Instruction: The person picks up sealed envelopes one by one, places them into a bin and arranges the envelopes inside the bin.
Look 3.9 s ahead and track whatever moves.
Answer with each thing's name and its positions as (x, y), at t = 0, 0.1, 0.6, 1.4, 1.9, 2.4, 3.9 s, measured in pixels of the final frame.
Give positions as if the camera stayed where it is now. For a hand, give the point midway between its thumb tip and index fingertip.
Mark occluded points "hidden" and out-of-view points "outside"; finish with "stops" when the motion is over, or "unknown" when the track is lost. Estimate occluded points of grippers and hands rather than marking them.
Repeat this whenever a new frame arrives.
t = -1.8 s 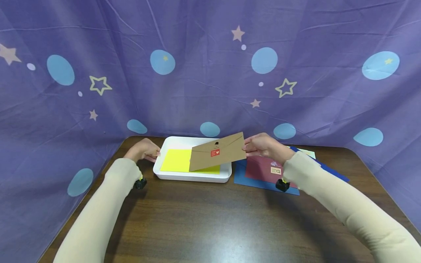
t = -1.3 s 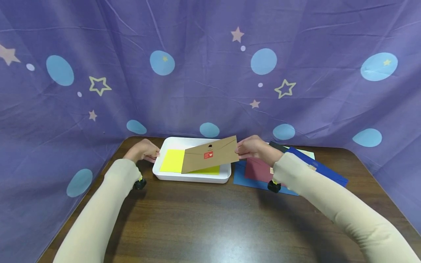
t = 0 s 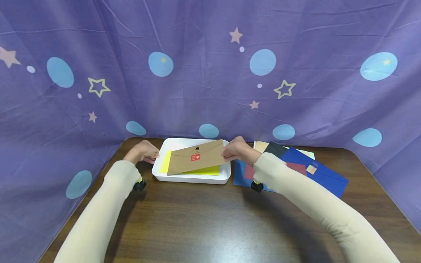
right hand: (217, 153) (216, 153) (214, 154) (214, 154) (216, 156) (216, 157) (231, 144)

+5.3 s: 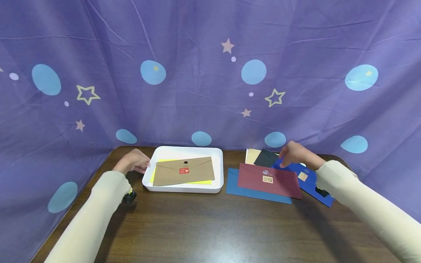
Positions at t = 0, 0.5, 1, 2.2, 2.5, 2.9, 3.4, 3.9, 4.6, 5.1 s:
right hand: (275, 162) (281, 171) (285, 178) (284, 178) (285, 178) (286, 178) (289, 176) (288, 173) (294, 174) (291, 177)

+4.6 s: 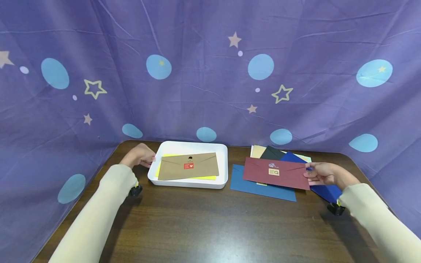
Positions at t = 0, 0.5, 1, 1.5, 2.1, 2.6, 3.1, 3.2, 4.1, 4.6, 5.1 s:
maroon envelope: (275, 172) (274, 172) (274, 171) (271, 162) (259, 156) (250, 155) (240, 154) (239, 154) (226, 153) (222, 154) (220, 156)
right hand: (299, 172) (296, 175) (295, 173) (294, 167) (282, 160) (274, 156) (265, 152) (264, 151) (250, 150) (246, 150) (242, 150)

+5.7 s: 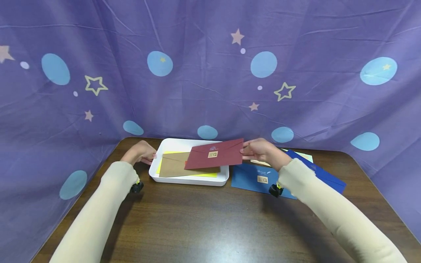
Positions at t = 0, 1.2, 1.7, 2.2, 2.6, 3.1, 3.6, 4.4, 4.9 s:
maroon envelope: (214, 154) (202, 153) (197, 153) (194, 154) (190, 156) (189, 157) (188, 157) (188, 159) (188, 162)
right hand: (235, 149) (223, 149) (217, 149) (214, 151) (211, 152) (210, 154) (210, 154) (211, 155) (213, 158)

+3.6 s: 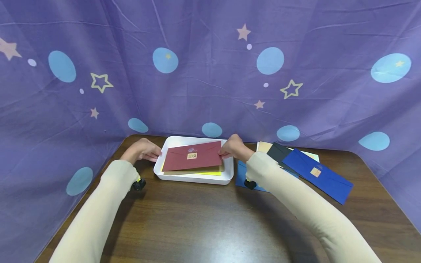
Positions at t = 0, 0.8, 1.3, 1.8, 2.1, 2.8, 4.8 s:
right hand: (215, 153) (216, 154) (218, 156) (218, 155) (221, 153) (245, 144) unknown

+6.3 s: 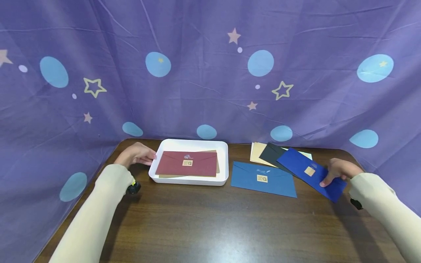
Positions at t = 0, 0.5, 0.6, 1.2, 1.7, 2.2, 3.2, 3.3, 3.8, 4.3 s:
royal blue envelope: (310, 172) (310, 172) (310, 172) (308, 169) (305, 167) (299, 166) (292, 165) (292, 164) (289, 165) (282, 161)
right hand: (322, 181) (323, 175) (323, 175) (331, 179) (323, 172) (321, 167) (315, 169) (320, 165) (313, 168) (302, 166)

